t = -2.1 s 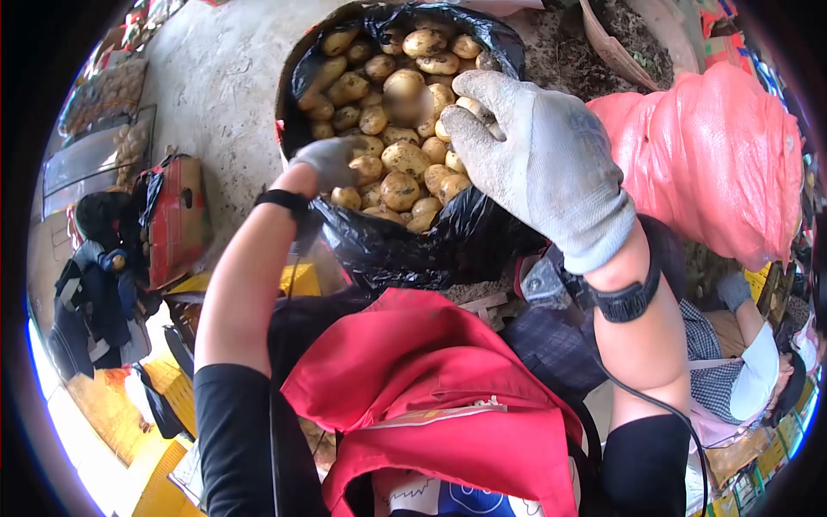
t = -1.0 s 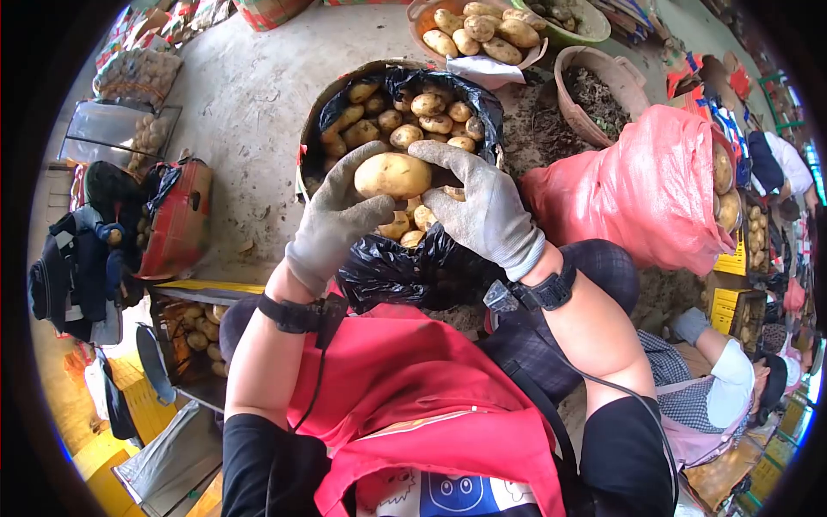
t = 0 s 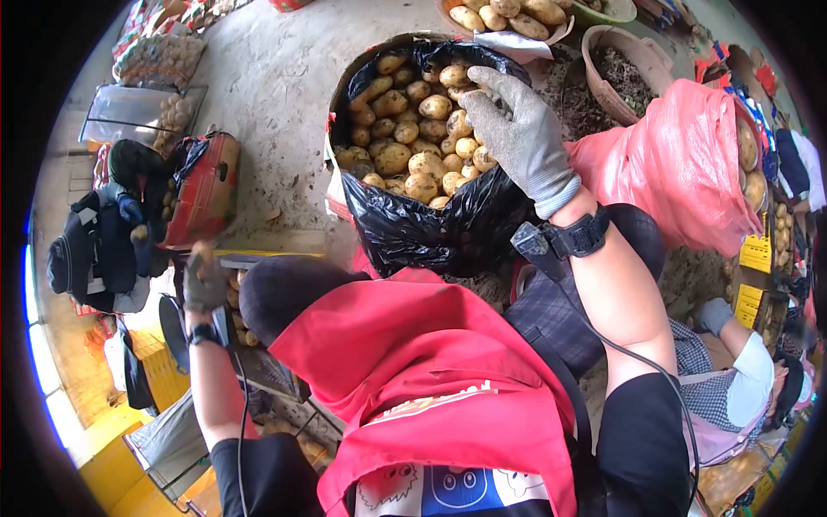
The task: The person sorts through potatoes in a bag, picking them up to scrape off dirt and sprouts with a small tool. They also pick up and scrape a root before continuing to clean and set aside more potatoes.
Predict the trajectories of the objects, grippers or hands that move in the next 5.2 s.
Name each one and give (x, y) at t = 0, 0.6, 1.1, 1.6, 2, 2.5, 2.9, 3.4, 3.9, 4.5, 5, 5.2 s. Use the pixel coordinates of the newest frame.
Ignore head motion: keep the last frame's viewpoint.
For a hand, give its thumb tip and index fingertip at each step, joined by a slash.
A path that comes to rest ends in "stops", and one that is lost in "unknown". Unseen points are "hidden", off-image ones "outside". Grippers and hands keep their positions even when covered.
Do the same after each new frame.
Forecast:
large oblong potato: (426, 167) (426, 167) (426, 167) (426, 167) (426, 167) (426, 167) (420, 166) (410, 159) (382, 108) (431, 125) (437, 117) (434, 140)
left hand: (193, 252)/(207, 246) (367, 161)/(375, 142) (359, 180)/(361, 168) outside outside/(414, 4) (246, 119)/(272, 111) (240, 111)/(259, 100) (230, 118)/(246, 104) (340, 116)/(369, 106) (426, 146)/(406, 95) (434, 141)/(420, 91) (434, 157)/(420, 102)
right hand: (468, 100)/(471, 80) (470, 77)/(473, 51) (477, 66)/(483, 33) (487, 47)/(498, 22) (491, 63)/(489, 40) (471, 121)/(477, 92) (408, 161)/(442, 149) (390, 144)/(411, 151) (396, 79)/(389, 60) (464, 111)/(456, 105) (440, 125)/(461, 94) (467, 108)/(466, 112)

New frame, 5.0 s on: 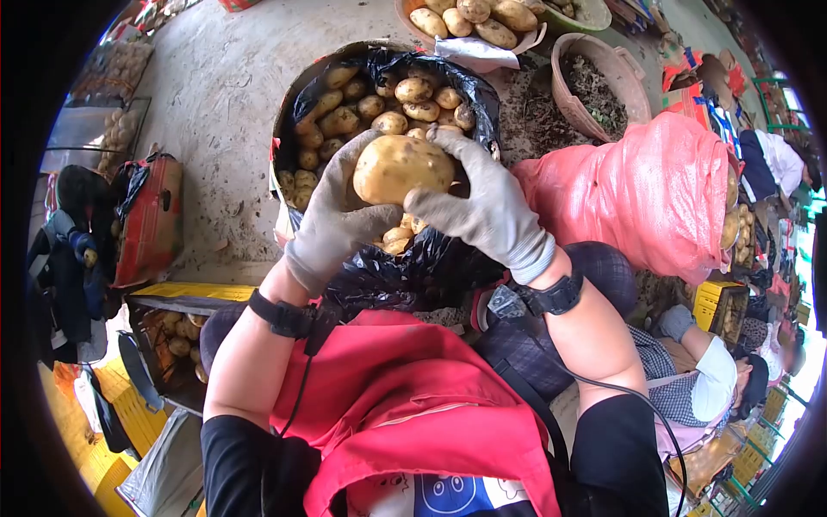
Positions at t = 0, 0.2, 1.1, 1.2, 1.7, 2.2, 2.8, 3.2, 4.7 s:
large oblong potato: (402, 169) (398, 198) hidden hidden hidden hidden hidden hidden hidden
small smooth yellow potato: hidden hidden hidden hidden hidden (367, 171) (369, 240) (296, 213) hidden
left hand: (402, 212)/(381, 134) (403, 234)/(382, 151) (183, 352)/(192, 342) (185, 336)/(180, 315) (333, 211)/(321, 188) (367, 186)/(372, 144) (385, 267)/(371, 193) (282, 200)/(306, 173) (360, 192)/(340, 165)
right hand: (411, 193)/(432, 143) (439, 159)/(436, 161) (468, 170)/(463, 154) (466, 172)/(462, 154) (447, 156)/(456, 130) (436, 185)/(447, 146) (400, 243)/(386, 201) (433, 175)/(406, 172) (451, 165)/(466, 135)

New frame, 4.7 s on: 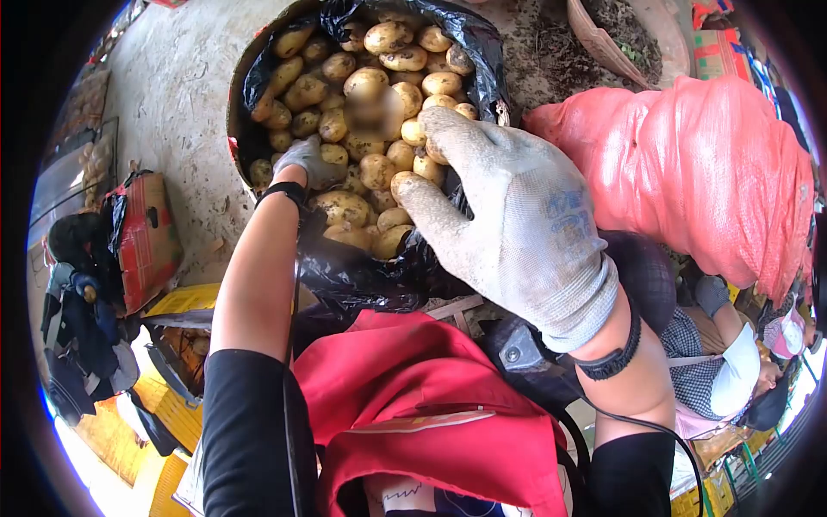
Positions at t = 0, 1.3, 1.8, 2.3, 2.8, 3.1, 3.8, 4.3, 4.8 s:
large round potato: hidden (292, 285) (272, 308) (217, 380) hidden hidden hidden hidden hidden
left hand: (341, 173)/(316, 142) (300, 353)/(268, 213) (310, 361)/(243, 240) (201, 380)/(207, 362) (206, 229)/(202, 189) (363, 198)/(386, 157) (335, 190)/(329, 153) (382, 188)/(382, 153) (326, 271)/(312, 155)
right hand: (422, 181)/(443, 124) (342, 293)/(319, 200) (379, 228)/(355, 198) (415, 225)/(410, 189) (399, 212)/(399, 165) (417, 157)/(428, 102) (433, 226)/(447, 158) (468, 182)/(496, 141) (379, 261)/(386, 178)

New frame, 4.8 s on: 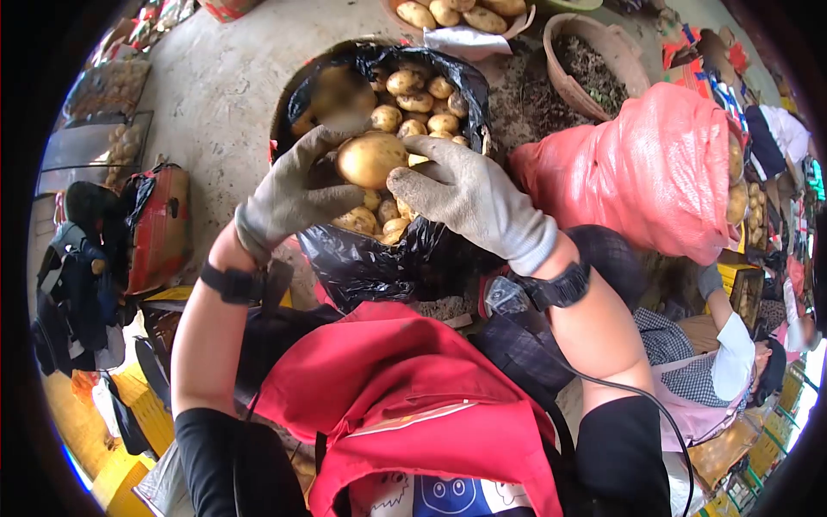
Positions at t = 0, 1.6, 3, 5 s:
medium golden potato: (372, 159) (165, 328) hidden hidden
left hand: (362, 196)/(367, 125) (162, 330)/(168, 315) (371, 157)/(381, 114) (173, 303)/(178, 285)
right hand: (400, 187)/(409, 144) (431, 203)/(447, 192) (408, 190)/(427, 141) (447, 144)/(445, 120)

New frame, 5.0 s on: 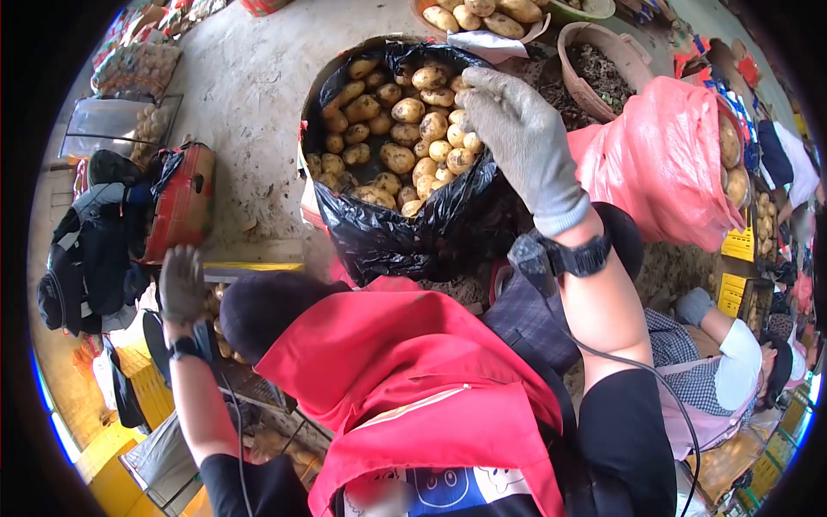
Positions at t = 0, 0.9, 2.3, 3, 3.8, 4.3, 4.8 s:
large mud-patched potato: (429, 78) (432, 82) (362, 146) (377, 178) (377, 170) stops
muddy scraping knife: hidden hidden hidden (504, 101) (418, 159) (427, 179) (410, 205)
left hand: (190, 263)/(196, 248) (435, 90)/(431, 80) (376, 171)/(366, 130) (404, 200)/(384, 132) (405, 200)/(383, 146) (394, 185)/(390, 156) (396, 186)/(382, 145)
right hand: (463, 99)/(462, 85) (463, 134)/(471, 107) (503, 181)/(509, 184) (508, 118)/(502, 119) (430, 171)/(438, 171) (432, 186)/(441, 185) (422, 202)/(434, 202)

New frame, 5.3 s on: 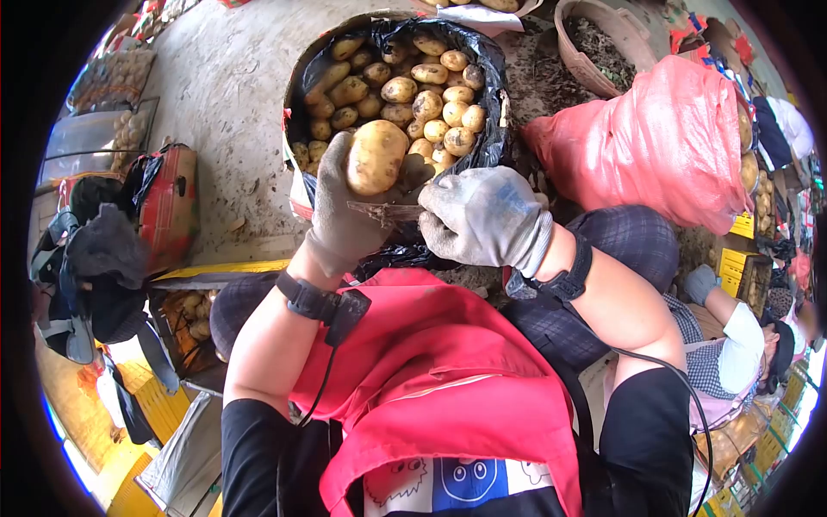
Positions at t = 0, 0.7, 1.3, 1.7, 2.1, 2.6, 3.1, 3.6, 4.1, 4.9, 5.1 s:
large mud-patched potato: (376, 158) (313, 137) hidden hidden hidden hidden hidden hidden hidden hidden hidden
dirt-speckled potato: (399, 89) (399, 89) (399, 89) (399, 89) (399, 89) (399, 89) (402, 88) (391, 94) (377, 157) (364, 154) (362, 146)
muddy scraping knife: (413, 212) (482, 92) (526, 149) (549, 159) (525, 160) (530, 86) (518, 46) (471, 65) (423, 206) (409, 184) (411, 157)
left hand: (350, 142)/(406, 151) (296, 128)/(332, 123) (205, 378)/(219, 362) outside/(190, 507) (238, 404)/(240, 396) (222, 165)/(224, 150) (394, 97)/(407, 71) (385, 76)/(399, 73) (349, 140)/(386, 135) (349, 138)/(372, 129) (354, 150)/(375, 126)
right hand: (432, 204)/(446, 203) (478, 98)/(473, 122) (523, 90)/(500, 106) (536, 101)/(518, 114) (506, 122)/(480, 117) (525, 62)/(504, 48) (515, 50)/(499, 43) (481, 79)/(483, 83) (424, 213)/(446, 204) (410, 188)/(430, 181) (412, 173)/(440, 168)

